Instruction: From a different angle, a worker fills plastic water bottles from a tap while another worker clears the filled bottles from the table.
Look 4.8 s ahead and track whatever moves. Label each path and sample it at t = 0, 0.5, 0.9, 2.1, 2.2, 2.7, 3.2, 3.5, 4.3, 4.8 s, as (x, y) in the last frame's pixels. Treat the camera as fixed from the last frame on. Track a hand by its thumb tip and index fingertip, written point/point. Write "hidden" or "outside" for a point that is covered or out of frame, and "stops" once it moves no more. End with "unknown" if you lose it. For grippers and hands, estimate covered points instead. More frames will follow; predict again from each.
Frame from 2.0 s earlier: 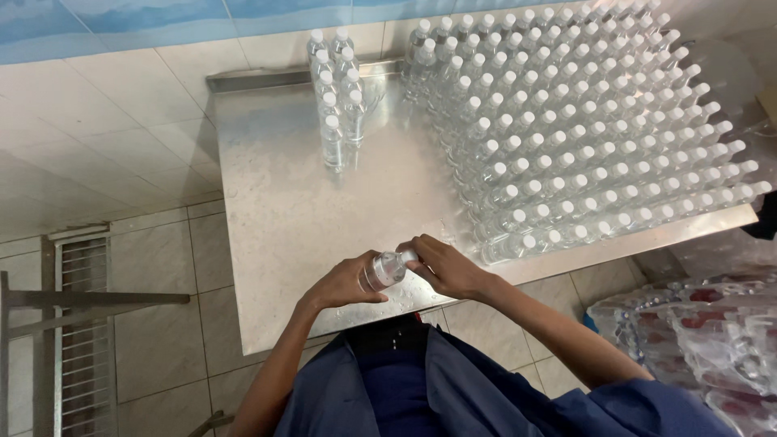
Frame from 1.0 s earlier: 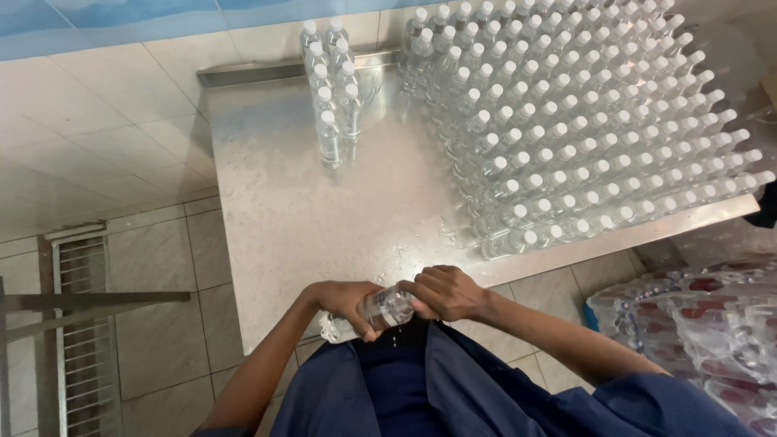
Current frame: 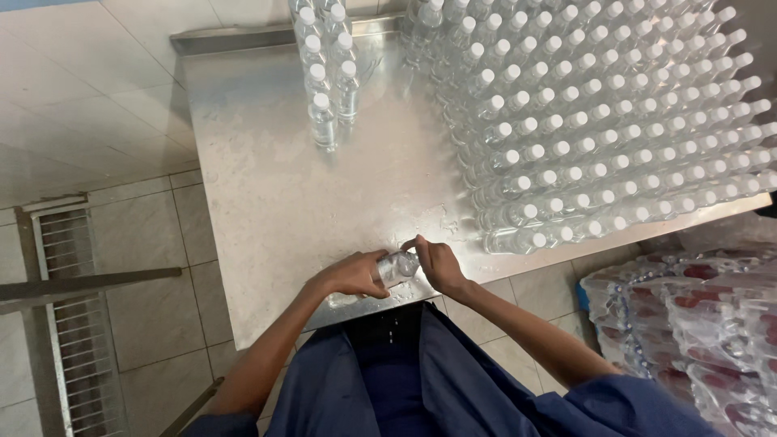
clear water bottle with white cap: (388, 271) (380, 213) (352, 134) (356, 114) stops
clear water bottle with white cap: (426, 24) (426, 24) (426, 24) (415, 16) (414, 16) (406, 175) (348, 242) (363, 246) (382, 311) (388, 318)
left hand: (393, 304)/(394, 269) (392, 234)/(388, 198) (342, 155)/(300, 130) (358, 136)/(310, 152) (359, 137)/(314, 154) (425, 229)/(388, 164) (369, 252)/(351, 229) (381, 260)/(359, 229) (394, 328)/(388, 271) (394, 341)/(396, 289)
right hand: (423, 245)/(406, 254) (403, 200)/(406, 205) (341, 130)/(352, 119) unknown

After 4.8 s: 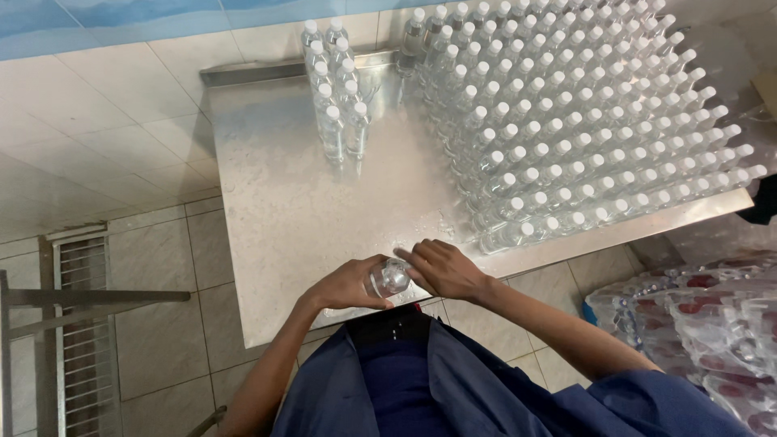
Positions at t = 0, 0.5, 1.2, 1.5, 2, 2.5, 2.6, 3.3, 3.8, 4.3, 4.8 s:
clear water bottle with white cap: (388, 278) (379, 280) (386, 276) (380, 232) (343, 148) (348, 154) stops
clear water bottle with white cap: (413, 36) (413, 36) (413, 36) (413, 36) (413, 36) (410, 51) (414, 81) (394, 226) (371, 221) (376, 205) (402, 275)
left hand: (396, 318)/(397, 275) (393, 301)/(392, 273) (409, 300)/(402, 274) (396, 253)/(401, 222) (362, 164)/(335, 148) (363, 175)/(319, 156) (367, 197)/(314, 183) (409, 243)/(398, 234) (385, 239)/(377, 231) (404, 248)/(380, 202) (404, 303)/(400, 267)
right hand: (410, 275)/(398, 258) (413, 257)/(399, 268) (415, 240)/(402, 251) (412, 217)/(417, 240) (429, 71)/(432, 53) (401, 56)/(410, 49) (408, 80)/(415, 70) (448, 219)/(440, 220) (453, 251)/(446, 253) (440, 238)/(440, 226) (430, 265)/(415, 258)

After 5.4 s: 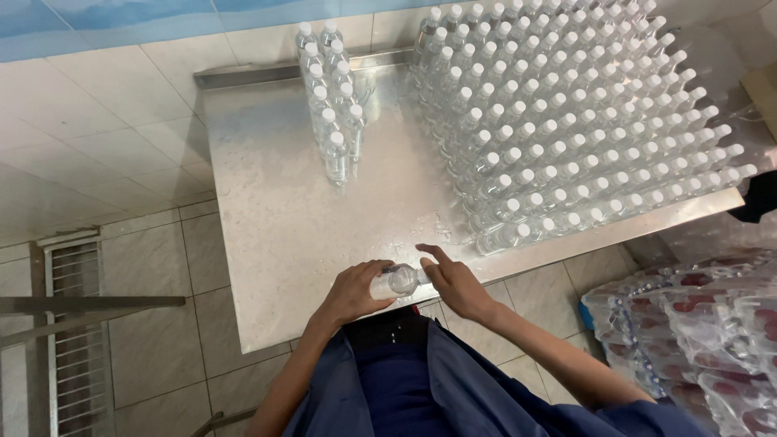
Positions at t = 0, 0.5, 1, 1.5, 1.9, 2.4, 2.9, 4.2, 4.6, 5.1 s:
clear water bottle with white cap: (397, 282) (391, 270) (371, 258) (377, 298) (361, 282) (370, 283) (386, 174) (362, 155) stops
clear water bottle with white cap: (501, 237) (501, 237) (501, 237) (501, 237) (501, 237) (501, 237) (501, 237) (503, 240) (458, 250) (401, 297)
left hand: (398, 309)/(396, 271) (403, 300)/(388, 262) (353, 223)/(333, 197) (349, 251)/(347, 265) (338, 236)/(347, 248) (367, 240)/(375, 250) (351, 239)/(347, 225) (371, 261)/(376, 249) (388, 255)/(391, 241) (380, 249)/(384, 227)
right hand: (424, 273)/(415, 259) (425, 264)/(419, 243) (377, 303)/(391, 259) (411, 323)/(368, 336) (377, 342)/(357, 283) (358, 316)/(352, 276) (364, 190)/(390, 170) (476, 235)/(513, 246) (432, 270)/(463, 258) (409, 322)/(384, 303)

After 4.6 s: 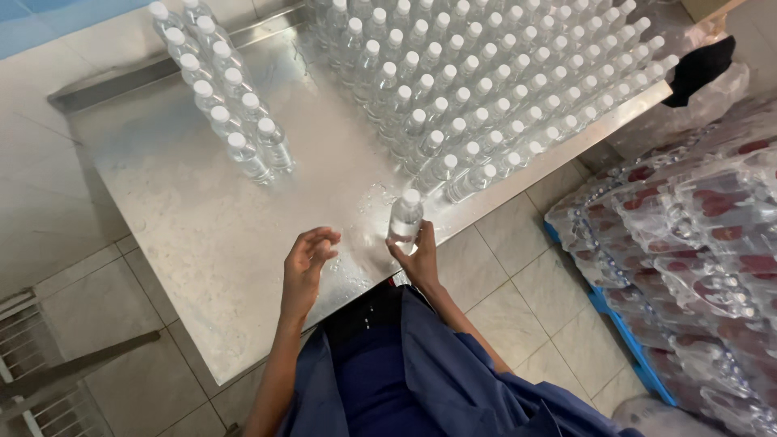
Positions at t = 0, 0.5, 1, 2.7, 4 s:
clear water bottle with white cap: (406, 220) (346, 303) (304, 318) (280, 305) (261, 180)
left hand: (329, 251)/(330, 234) (308, 259)/(304, 234) (256, 264)/(241, 280) (267, 260)/(265, 258) (278, 282)/(276, 265)
right hand: (385, 246)/(414, 224) (368, 315)/(340, 300) (352, 344)/(321, 295) (331, 347)/(287, 329) (409, 200)/(443, 192)

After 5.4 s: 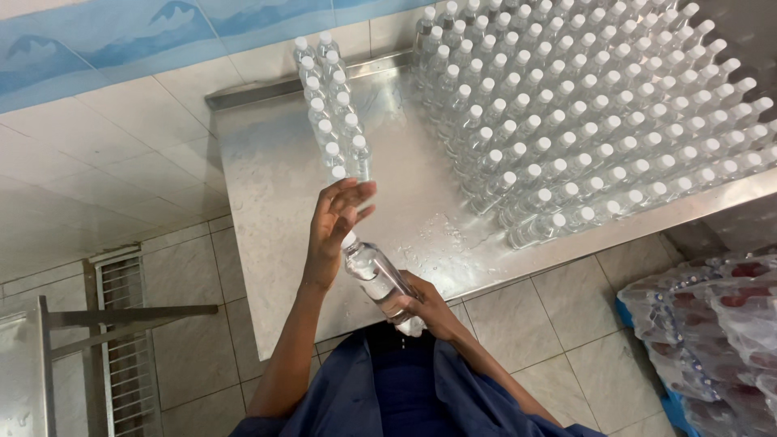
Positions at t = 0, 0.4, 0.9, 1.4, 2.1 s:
clear water bottle with white cap: (382, 284) (365, 288) (364, 298) (375, 294) (393, 314)
left hand: (358, 219)/(360, 187) (328, 228)/(340, 189) (329, 235)/(326, 233) (334, 237)/(330, 233) (360, 264)/(349, 259)
right hand: (397, 303)/(383, 287) (394, 296)/(365, 306) (382, 307)/(348, 314) (382, 314)/(369, 299) (403, 312)/(361, 342)

